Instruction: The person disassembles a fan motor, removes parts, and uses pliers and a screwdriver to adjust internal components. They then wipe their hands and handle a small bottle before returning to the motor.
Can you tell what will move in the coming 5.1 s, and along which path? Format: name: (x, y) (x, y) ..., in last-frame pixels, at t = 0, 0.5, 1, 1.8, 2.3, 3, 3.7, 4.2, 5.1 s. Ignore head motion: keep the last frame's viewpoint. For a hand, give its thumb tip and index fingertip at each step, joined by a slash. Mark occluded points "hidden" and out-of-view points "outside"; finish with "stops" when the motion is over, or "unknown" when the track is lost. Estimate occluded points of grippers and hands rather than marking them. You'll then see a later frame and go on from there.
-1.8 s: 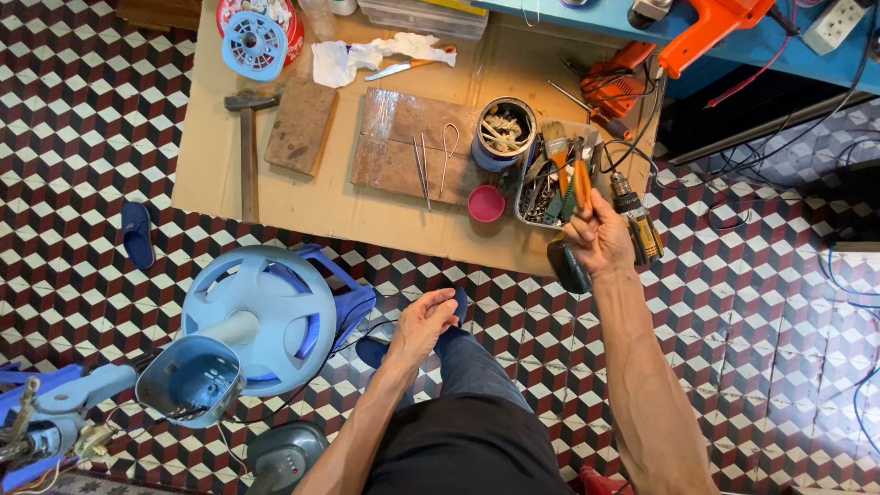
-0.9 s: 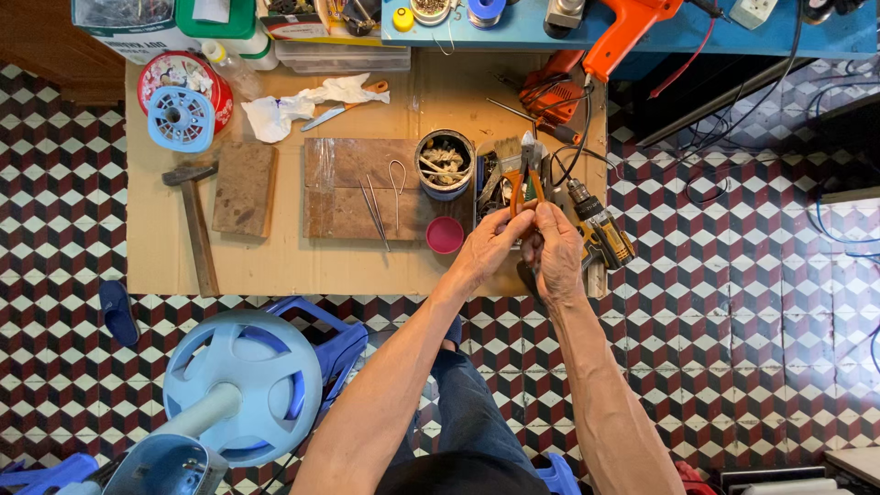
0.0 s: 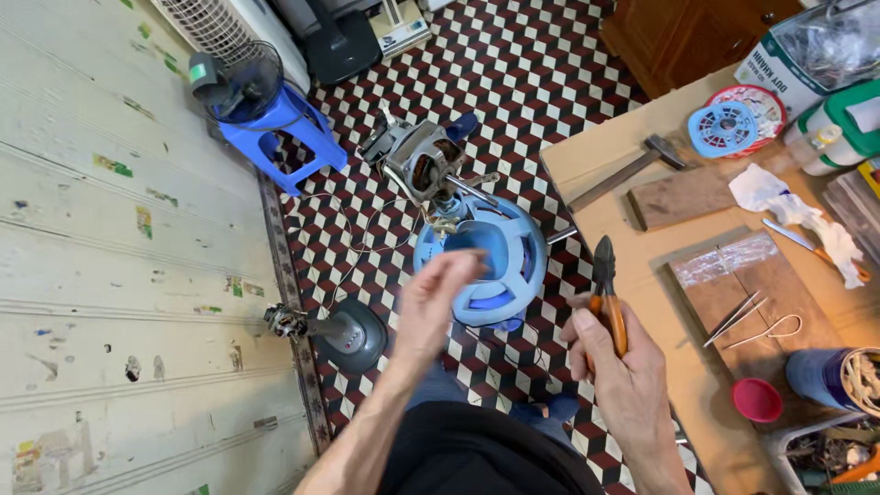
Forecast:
orange-handled cutting pliers: (606, 294) (492, 233) (468, 216) (504, 198) (501, 186) (497, 187) (503, 189) (499, 188) (501, 238)
left hand: (468, 260)/(484, 249) (378, 196)/(430, 92) (381, 200)/(441, 125) (396, 184)/(439, 115) (393, 184)/(440, 115) (388, 181)/(437, 115) (391, 184)/(441, 118) (394, 186)/(445, 118) (394, 191)/(448, 120)
right hand: (586, 317)/(576, 310) (498, 269)/(523, 253) (472, 248)/(521, 248) (508, 235)/(537, 230) (517, 193)/(521, 200) (516, 198)/(516, 205) (526, 192)/(515, 215) (523, 192)/(513, 209) (517, 258)/(529, 239)

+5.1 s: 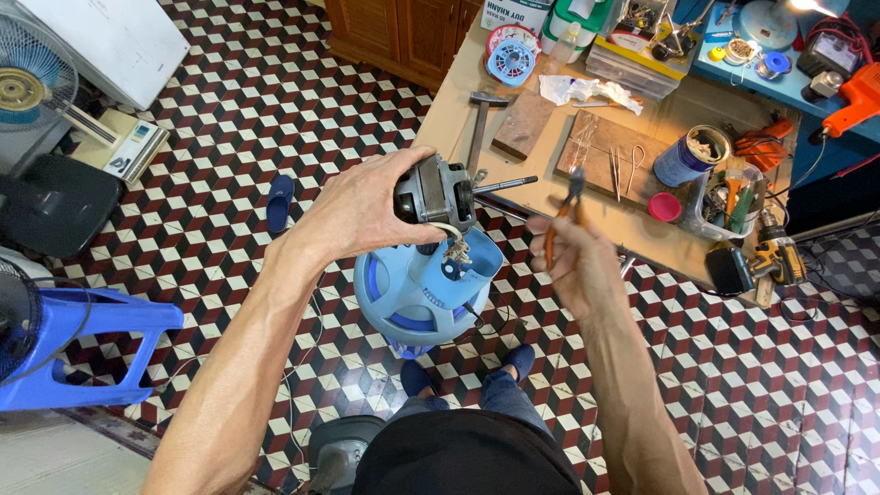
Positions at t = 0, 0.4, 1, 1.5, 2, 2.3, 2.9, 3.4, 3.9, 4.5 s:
orange-handled cutting pliers: (568, 209) (522, 253) (615, 204) (548, 161) (560, 163) (581, 165) (601, 226) (663, 232) (708, 197) (708, 197)
grey metal fan motor: (433, 191) (432, 194) (429, 185) (425, 187) (432, 191) (432, 191) (434, 195) (469, 195) (461, 194) (435, 187)
left hand: (441, 243)/(429, 153) (451, 244)/(428, 161) (443, 228)/(426, 149) (441, 227)/(418, 146) (421, 171)/(372, 109) (517, 256)/(518, 251) (504, 190)/(511, 193) (518, 199)/(523, 203) (496, 250)/(464, 234) (470, 222)/(432, 155)
right hand: (562, 220)/(550, 203) (519, 259)/(506, 263) (576, 205)/(576, 197) (517, 183)/(513, 175) (551, 146)/(528, 179) (576, 154)/(548, 172) (591, 226)/(577, 236) (658, 221)/(649, 226) (646, 190)/(636, 186) (518, 196)/(513, 186)

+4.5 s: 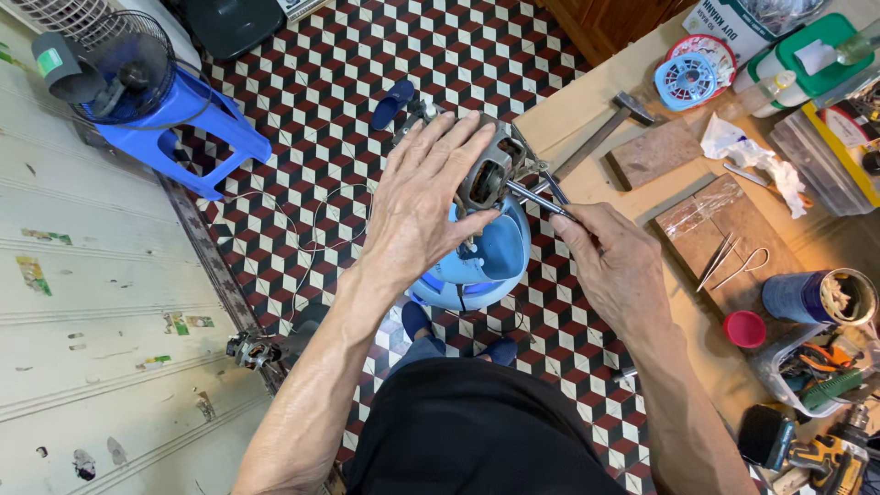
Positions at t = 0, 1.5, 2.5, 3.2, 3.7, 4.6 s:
right hand: (560, 224)/(564, 212) (611, 201)/(570, 270) (577, 207)/(566, 243) (585, 204)/(566, 242) (584, 208)/(561, 231) (571, 210)/(553, 237)

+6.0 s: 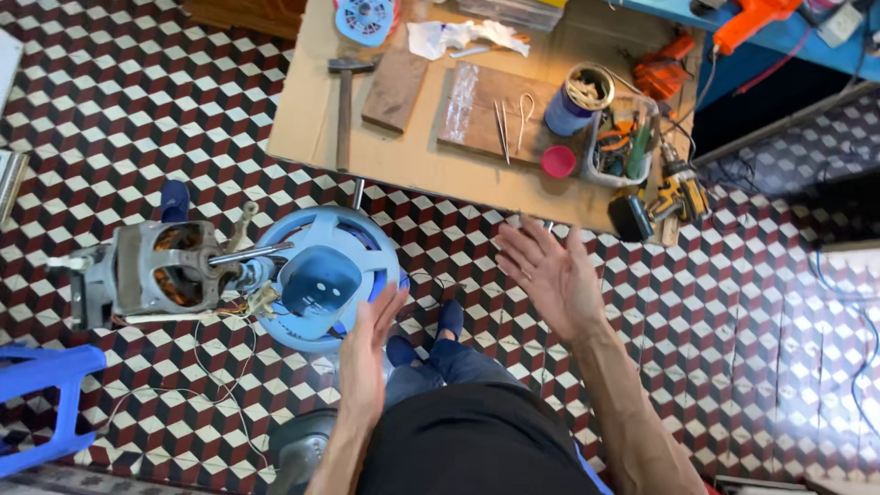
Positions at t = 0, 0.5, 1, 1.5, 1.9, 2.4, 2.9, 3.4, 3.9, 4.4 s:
crumpled white tissue: (465, 36) (465, 36) (465, 36) (453, 73) (485, 41) (519, 24) (494, 64) (453, 35) (485, 44) (485, 44)
left hand: (363, 304)/(392, 285) (431, 197)/(481, 189) (454, 163)/(461, 169) (484, 95)/(485, 81) (491, 57)/(491, 54) (512, 40)/(513, 16) (461, 72)/(469, 76) (446, 18)/(439, 17) outside outside
right hand: (577, 224)/(519, 218) (614, 200)/(591, 200) (596, 138)/(590, 134) (566, 187)/(559, 188) (539, 113)/(523, 129) (513, 62)/(505, 61) (482, 71)/(481, 63) (491, 87)/(497, 60) (523, 118)/(528, 104) (533, 114)/(536, 107)

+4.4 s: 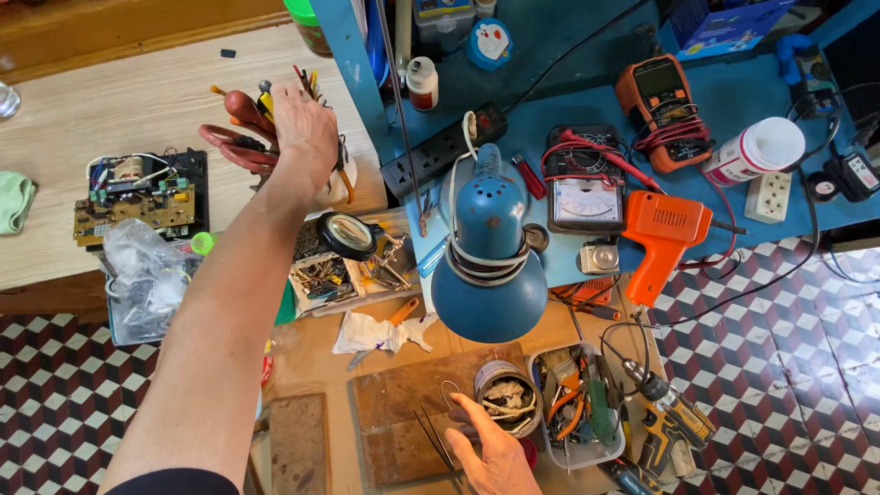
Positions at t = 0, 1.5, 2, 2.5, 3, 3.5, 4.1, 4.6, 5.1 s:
orange-handled screwdriver with thin metal rod: hidden (221, 385) outside outside outside outside outside outside outside
left hand: (322, 119)/(311, 116) (291, 428)/(250, 431) outside outside outside outside outside outside outside
right hand: (455, 434)/(459, 392) (400, 411)/(362, 388) outside outside outside outside outside outside outside

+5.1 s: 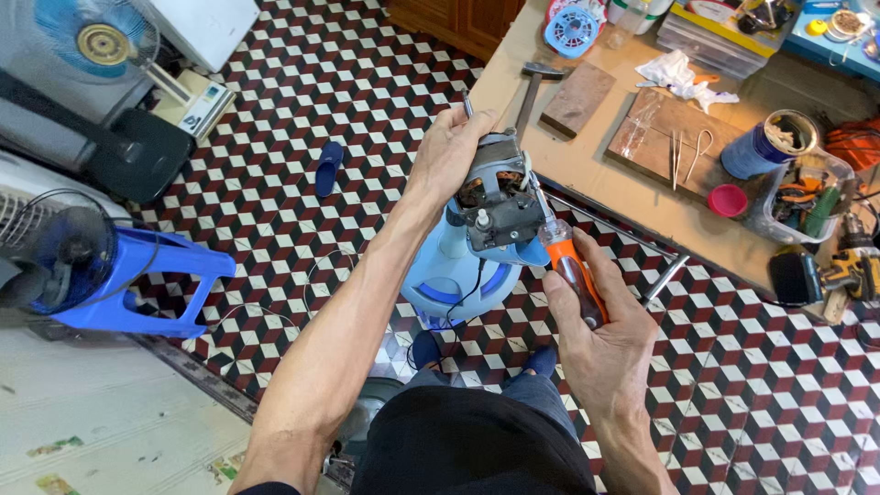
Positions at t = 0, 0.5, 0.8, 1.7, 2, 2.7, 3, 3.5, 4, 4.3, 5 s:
grey metal fan motor: (495, 188) (494, 184) (495, 181) (492, 174) (489, 174) (492, 172) (494, 169) (497, 175) (500, 174) (499, 172) (508, 188)
orange-handled screwdriver with thin metal rod: (560, 245) (544, 236) (547, 224) (544, 217) (542, 217) (546, 212) (554, 212) (555, 216) (553, 213) (549, 213) (466, 278)
left hand: (490, 110)/(487, 116) (508, 119)/(450, 82) (518, 129)/(467, 74) (514, 123)/(519, 118) (513, 123)/(518, 118) (521, 128)/(522, 126) (524, 126)/(521, 126) (525, 128)/(521, 129) (526, 128)/(521, 129) (519, 127)/(520, 125) (531, 142)/(541, 123)
right hand: (550, 277)/(580, 231) (533, 268)/(566, 221) (537, 259)/(570, 213) (536, 254)/(569, 201) (536, 256)/(567, 202) (547, 251)/(554, 193) (572, 252)/(548, 193) (561, 244)/(544, 198) (547, 239)/(549, 195) (540, 233)/(544, 189) (461, 309)/(491, 263)

